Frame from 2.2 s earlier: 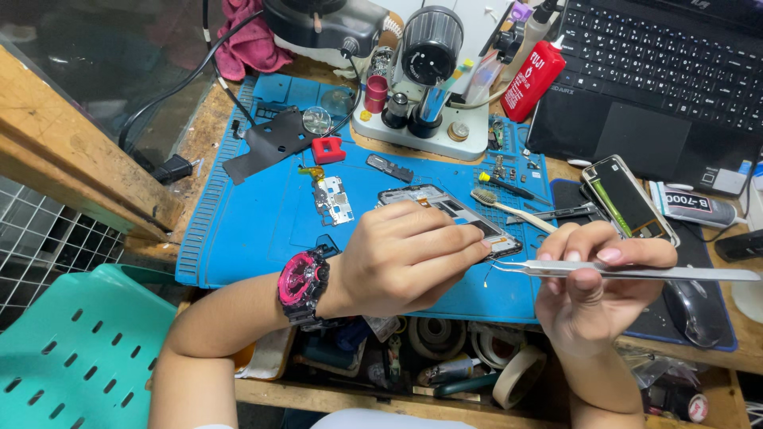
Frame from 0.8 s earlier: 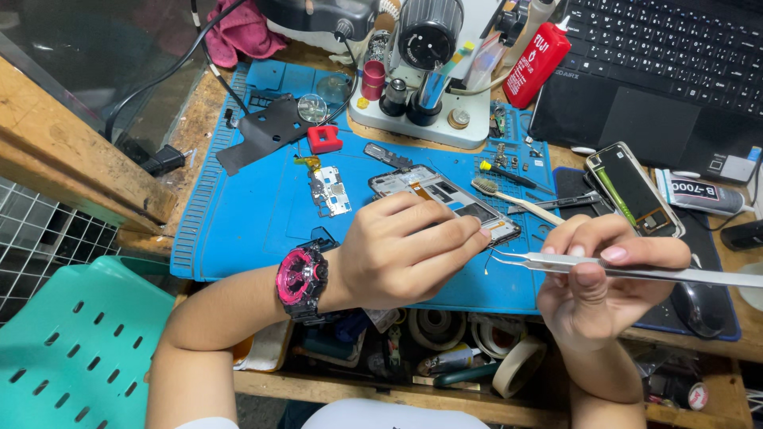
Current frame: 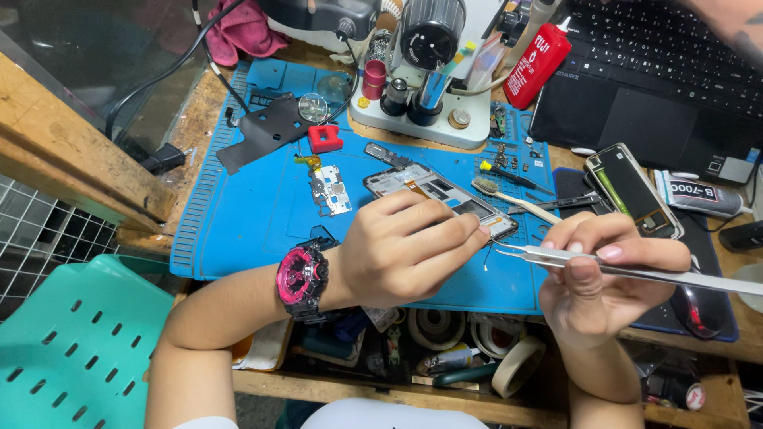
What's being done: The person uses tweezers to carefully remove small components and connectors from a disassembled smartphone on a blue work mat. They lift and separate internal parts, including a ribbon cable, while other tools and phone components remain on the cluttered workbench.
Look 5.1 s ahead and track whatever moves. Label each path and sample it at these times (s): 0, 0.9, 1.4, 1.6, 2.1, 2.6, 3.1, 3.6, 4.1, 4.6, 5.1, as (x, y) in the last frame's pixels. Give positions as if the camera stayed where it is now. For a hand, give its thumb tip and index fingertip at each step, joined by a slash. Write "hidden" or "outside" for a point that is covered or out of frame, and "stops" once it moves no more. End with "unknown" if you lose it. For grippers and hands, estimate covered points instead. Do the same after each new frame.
silver curved-tip tweezers: (620, 269) (622, 279) (622, 282) (626, 276) (624, 288) (589, 324) (624, 304) (630, 288) (630, 274) stops
right hand: (581, 265)/(614, 252) (575, 272)/(615, 257) (572, 272)/(614, 257) (582, 269)/(613, 256) (572, 277)/(612, 262) (524, 285)/(573, 289) (559, 281)/(602, 270) (575, 277)/(614, 262) (591, 271)/(619, 252) stops

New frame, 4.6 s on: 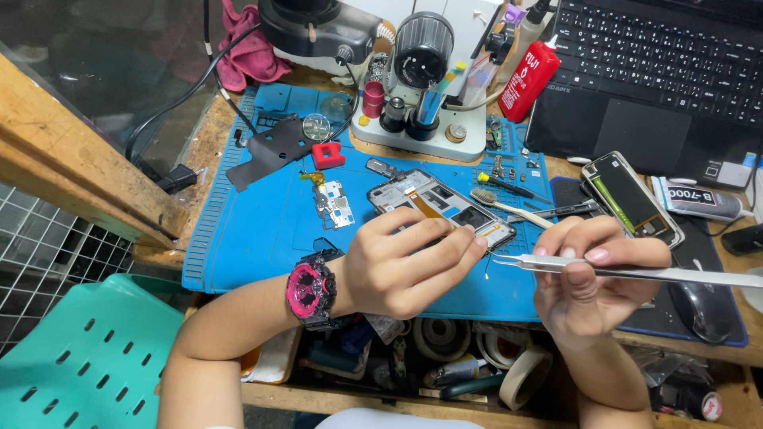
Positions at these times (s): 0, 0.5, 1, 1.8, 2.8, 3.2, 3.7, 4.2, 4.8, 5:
silver curved-tip tweezers: (618, 272) (621, 273) (621, 277) (614, 271) (616, 284) (615, 284) (613, 284) (612, 264) (633, 284) (626, 292)
right hand: (578, 270)/(604, 251) (581, 270)/(604, 254) (584, 278)/(610, 256) (577, 269)/(602, 251) (579, 282)/(607, 261) (578, 281)/(605, 265) (571, 279)/(606, 261) (573, 265)/(601, 252) (597, 286)/(629, 267) (588, 298)/(630, 272)

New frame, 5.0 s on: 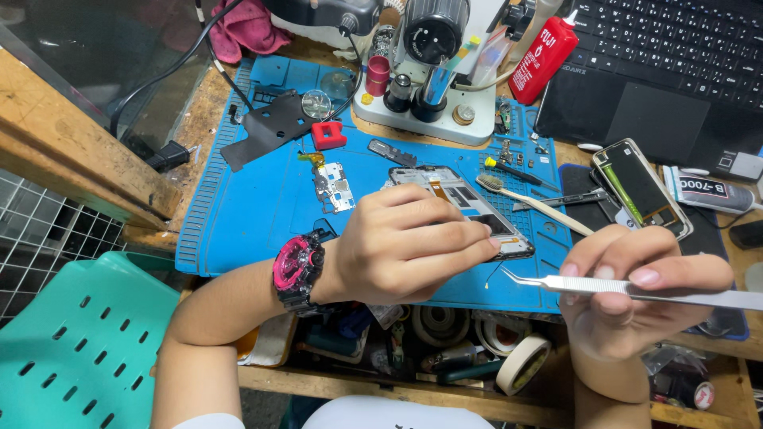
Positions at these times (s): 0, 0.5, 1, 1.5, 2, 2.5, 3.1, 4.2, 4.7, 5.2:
silver curved-tip tweezers: (646, 290) (642, 284) (640, 278) (631, 285) (623, 298) (616, 312) (618, 310) (632, 308) (618, 303) (623, 303)
open smartphone chassis with orange ribbon cable: (459, 213) (459, 210) (456, 203) (453, 204) (453, 207) (452, 202) (450, 196) (448, 197) (452, 200) (443, 192)
left hand: (468, 253)/(493, 243) (466, 254)/(492, 244) (468, 251)/(492, 241) (466, 249)/(491, 241) (461, 249)/(489, 237) (463, 246)/(489, 234) (465, 244)/(490, 238) (464, 242)/(487, 234) stops
right hand: (606, 295)/(651, 269) (603, 288)/(643, 263) (608, 282)/(636, 265) (590, 285)/(629, 267) (584, 296)/(627, 278) (576, 306)/(632, 296) (582, 302)/(634, 291) (596, 298)/(646, 289) (574, 292)/(620, 282) (579, 289)/(624, 285)

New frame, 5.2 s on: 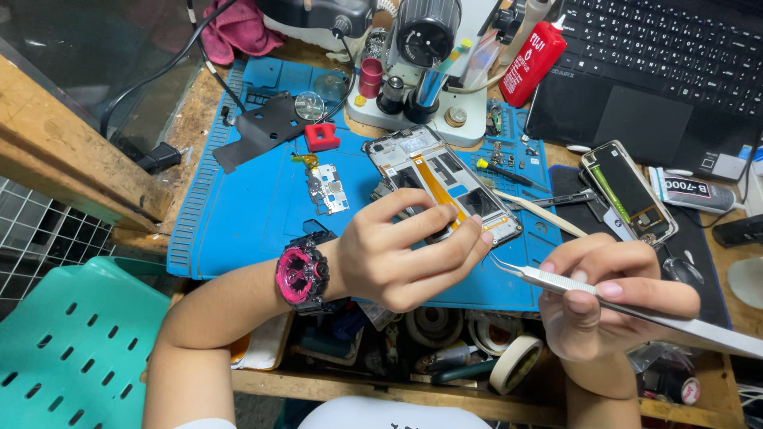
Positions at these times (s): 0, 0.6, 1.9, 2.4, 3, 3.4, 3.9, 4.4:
silver curved-tip tweezers: (618, 302) (621, 304) (607, 332) (637, 289) (622, 294) (611, 314) (608, 321) (615, 314)
open smartphone chassis with orange ribbon cable: (441, 193) (443, 195) (440, 193) (458, 207) (460, 204) (457, 198) (449, 193) (448, 201)
right hand: (574, 289)/(617, 284) (586, 292)/(628, 281) (551, 304)/(608, 306) (607, 287)/(636, 275) (583, 289)/(623, 276) (558, 299)/(616, 291) (564, 304)/(621, 302) (577, 297)/(626, 292)

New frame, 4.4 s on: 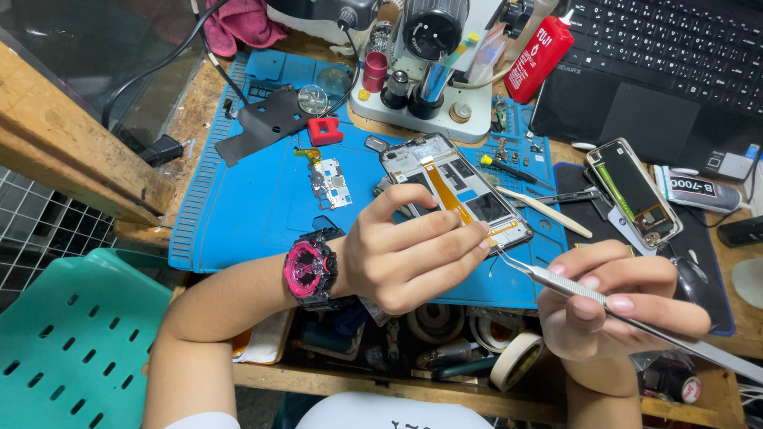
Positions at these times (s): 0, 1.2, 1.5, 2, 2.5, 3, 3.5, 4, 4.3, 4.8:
silver curved-tip tweezers: (622, 312) (622, 303) (625, 292) (636, 354) (527, 330) (523, 318) (526, 326) (540, 330) (534, 343) (511, 344)
open smartphone chassis with orange ribbon cable: (453, 198) (453, 191) (452, 195) (453, 196) (465, 214) (466, 239) (478, 249) (471, 258) (478, 256) (472, 219)
left hand: (461, 248)/(479, 244) (463, 249)/(482, 247) (460, 250)/(479, 245) (462, 243)/(479, 243) (466, 247)/(485, 235) (479, 260)/(491, 241) (487, 267)/(510, 249) (475, 272)/(506, 251) (473, 286)/(506, 265) (480, 281)/(504, 264)
right hand: (584, 295)/(633, 291) (582, 289)/(629, 281) (593, 280)/(634, 270) (602, 342)/(640, 326) (504, 254)/(514, 242) (508, 248)/(510, 239) (517, 248)/(517, 251) (510, 261)/(529, 253) (511, 269)/(525, 267) (519, 272)/(516, 270)

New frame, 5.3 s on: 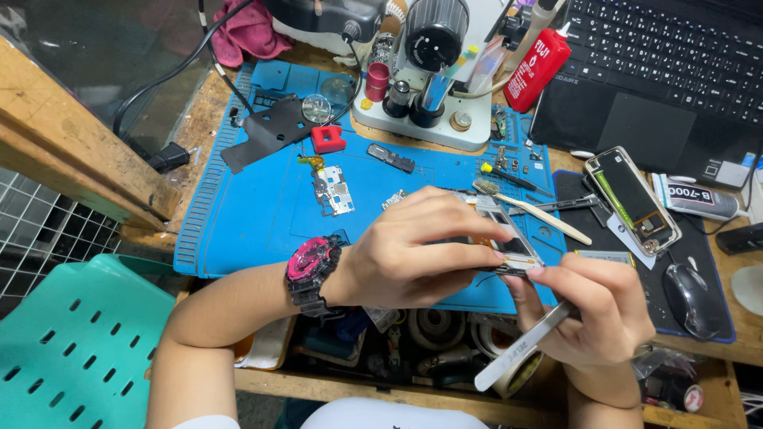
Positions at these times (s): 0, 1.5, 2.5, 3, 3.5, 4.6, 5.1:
silver curved-tip tweezers: (536, 334) (701, 348) (624, 333) (604, 309) (602, 315) (613, 296) (620, 253)
open smartphone chassis with orange ribbon cable: (479, 235) (492, 224) (473, 252) (466, 254) (464, 217) (448, 199) (453, 205)
left hand: (470, 268)/(496, 252) (476, 293)/(490, 289) (481, 275)/(500, 268) (484, 271)/(497, 259) (474, 262)/(493, 251) (463, 255)/(478, 245) (465, 250)/(483, 236)
right hand: (510, 269)/(542, 266) (729, 366)/(657, 312) (587, 323)/(607, 296) (549, 296)/(563, 259) (543, 285)/(567, 255) (527, 264)/(547, 251) (551, 246)/(558, 243)

